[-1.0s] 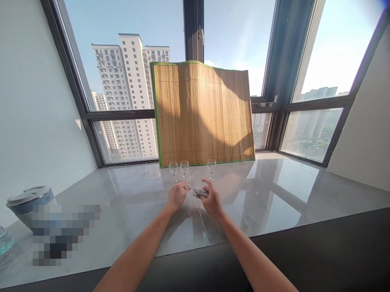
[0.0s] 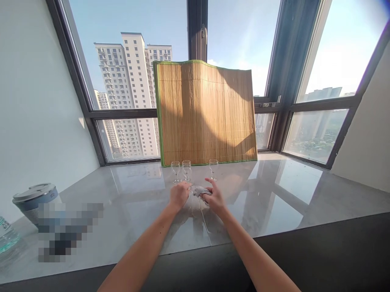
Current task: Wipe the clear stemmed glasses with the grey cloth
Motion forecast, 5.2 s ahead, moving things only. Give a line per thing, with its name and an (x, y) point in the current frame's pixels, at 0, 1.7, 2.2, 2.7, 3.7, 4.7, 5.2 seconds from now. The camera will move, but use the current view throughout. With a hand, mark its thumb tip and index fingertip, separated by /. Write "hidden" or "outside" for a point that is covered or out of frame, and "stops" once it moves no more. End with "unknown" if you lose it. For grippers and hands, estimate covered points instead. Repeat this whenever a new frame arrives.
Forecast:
grey cloth: (201, 191) (203, 181) (207, 180) (217, 178) (210, 187) stops
clear stemmed glass: (196, 189) hidden hidden (223, 170) stops
clear stemmed glass: (187, 175) (187, 175) (187, 175) (187, 175) (199, 179) (199, 184) (201, 183)
right hand: (201, 194)/(204, 180) (204, 187)/(205, 175) (208, 186)/(208, 173) (217, 182)/(221, 171) (213, 189)/(211, 178) (211, 190)/(208, 176) (210, 183)/(212, 173)

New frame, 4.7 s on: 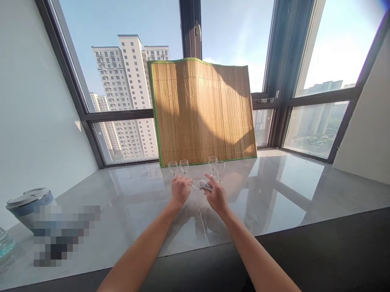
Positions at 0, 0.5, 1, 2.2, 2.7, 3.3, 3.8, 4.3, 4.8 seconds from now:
grey cloth: (205, 187) (208, 187) (204, 191) (207, 177) (202, 186) (200, 186) (189, 186) (197, 186) (202, 187)
clear stemmed glass: (172, 170) (172, 170) (172, 170) (172, 170) (171, 171) (178, 175) (186, 187) (191, 185) (194, 183)
clear stemmed glass: (196, 183) (199, 182) (191, 174) (224, 183) stops
left hand: (188, 184)/(193, 184) (189, 184)/(194, 184) (202, 183)/(201, 182) (213, 185)/(215, 184) (173, 176)/(163, 171) (182, 180)/(182, 180) (181, 187)/(184, 188) (183, 185)/(185, 187) (184, 185)/(188, 179)
right hand: (209, 189)/(205, 175) (207, 183)/(209, 172) (204, 193)/(204, 183) (210, 183)/(210, 171) (207, 190)/(203, 181) (205, 190)/(201, 180) (197, 192)/(189, 182) (204, 191)/(197, 178) (201, 184)/(204, 176)

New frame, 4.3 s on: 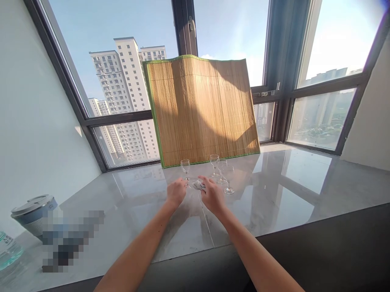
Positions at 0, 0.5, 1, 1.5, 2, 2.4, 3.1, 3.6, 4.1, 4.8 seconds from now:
grey cloth: (199, 186) (204, 186) (204, 188) (210, 179) (214, 175) (212, 175) (212, 179) (208, 182) (207, 183) (205, 186)
clear stemmed glass: (193, 185) (196, 183) (198, 181) (198, 180) (196, 182) (202, 169) stops
clear stemmed glass: (185, 169) (185, 169) (185, 169) (185, 169) (185, 169) (185, 169) (186, 169) (193, 174) (196, 180) (197, 185)
left hand: (185, 185)/(187, 187) (186, 185)/(190, 179) (194, 187)/(195, 176) (193, 189)/(194, 182) (201, 191)/(198, 184) (207, 178)/(206, 178) (190, 177)/(182, 171) (194, 179)/(195, 179) (190, 184)/(192, 185) (189, 185)/(193, 188)
right hand: (206, 190)/(199, 178) (203, 183)/(206, 175) (205, 189)/(206, 179) (210, 180)/(213, 170) (215, 179)/(217, 169) (215, 179)/(216, 169) (213, 182)/(212, 174) (211, 186)/(208, 176) (208, 185)/(207, 175) (207, 188)/(204, 176)

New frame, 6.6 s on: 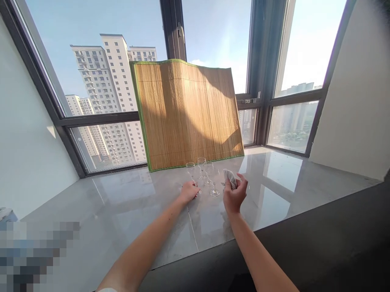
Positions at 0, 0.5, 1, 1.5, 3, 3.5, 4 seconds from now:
grey cloth: (230, 178) (227, 180) (227, 179) (229, 181) (234, 185) stops
clear stemmed glass: (195, 181) (195, 181) (195, 181) (194, 181) (194, 185) (182, 188) (156, 178)
left hand: (202, 189)/(199, 188) (185, 187)/(186, 186) (193, 191)/(192, 189) (195, 192)/(195, 190) (200, 200)/(202, 194) (191, 203)/(190, 197) (158, 192)/(160, 188)

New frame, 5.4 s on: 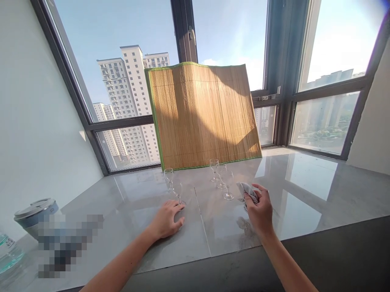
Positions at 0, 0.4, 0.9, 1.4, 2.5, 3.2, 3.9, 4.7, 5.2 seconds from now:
grey cloth: (249, 192) (248, 191) (249, 193) (251, 192) (231, 204) (230, 211) (229, 211) (234, 213) (231, 216)
clear stemmed glass: (222, 172) (222, 172) (222, 172) (222, 172) (220, 174) (199, 178) (183, 176) stops
clear stemmed glass: (176, 192) (161, 183) stops
clear stemmed glass: (227, 187) (227, 187) (225, 189) (197, 201) (165, 202) stops
clear stemmed glass: (214, 169) (214, 169) (214, 169) (214, 169) (214, 169) (214, 169) (214, 169) (212, 173) (189, 185)
left hand: (183, 217)/(185, 206) (173, 207)/(172, 199) (239, 208)/(234, 192) (208, 240)/(210, 214) (226, 197)/(223, 187) (211, 195)/(207, 193) (206, 195)/(200, 194) (225, 188)/(218, 185) (201, 203)/(194, 195)
right hand: (245, 192)/(252, 185) (245, 192)/(252, 185) (247, 191)/(253, 185) (249, 192)/(255, 186) (230, 206)/(228, 199) (240, 209)/(230, 194) (240, 213)/(231, 194) (242, 209)/(236, 197) (238, 216)/(228, 203)

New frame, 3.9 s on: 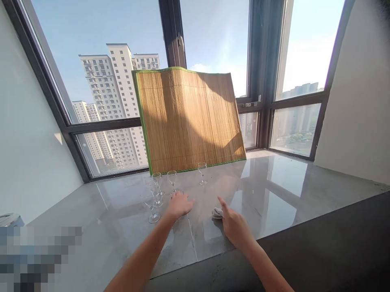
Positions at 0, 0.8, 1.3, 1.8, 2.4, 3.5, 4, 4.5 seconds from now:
grey cloth: (217, 214) (221, 216) (219, 220) (220, 219) (208, 209) (203, 199) (193, 192) (210, 189)
clear stemmed glass: (202, 172) (201, 177) (178, 191) (172, 195) (170, 197) (191, 183) (192, 189) (197, 197)
left hand: (195, 199)/(189, 199) (213, 192)/(207, 189) (190, 208)/(184, 200) (184, 207)/(179, 199) (177, 210)/(173, 220) (188, 195)/(189, 189) (189, 196)/(191, 190) (190, 202)/(194, 197)
right hand: (227, 216)/(219, 197) (228, 212)/(223, 200) (225, 219)/(215, 207) (226, 221)/(219, 208) (213, 211)/(206, 192) (205, 201)/(207, 185) (199, 193)/(192, 181) (210, 190)/(209, 180)

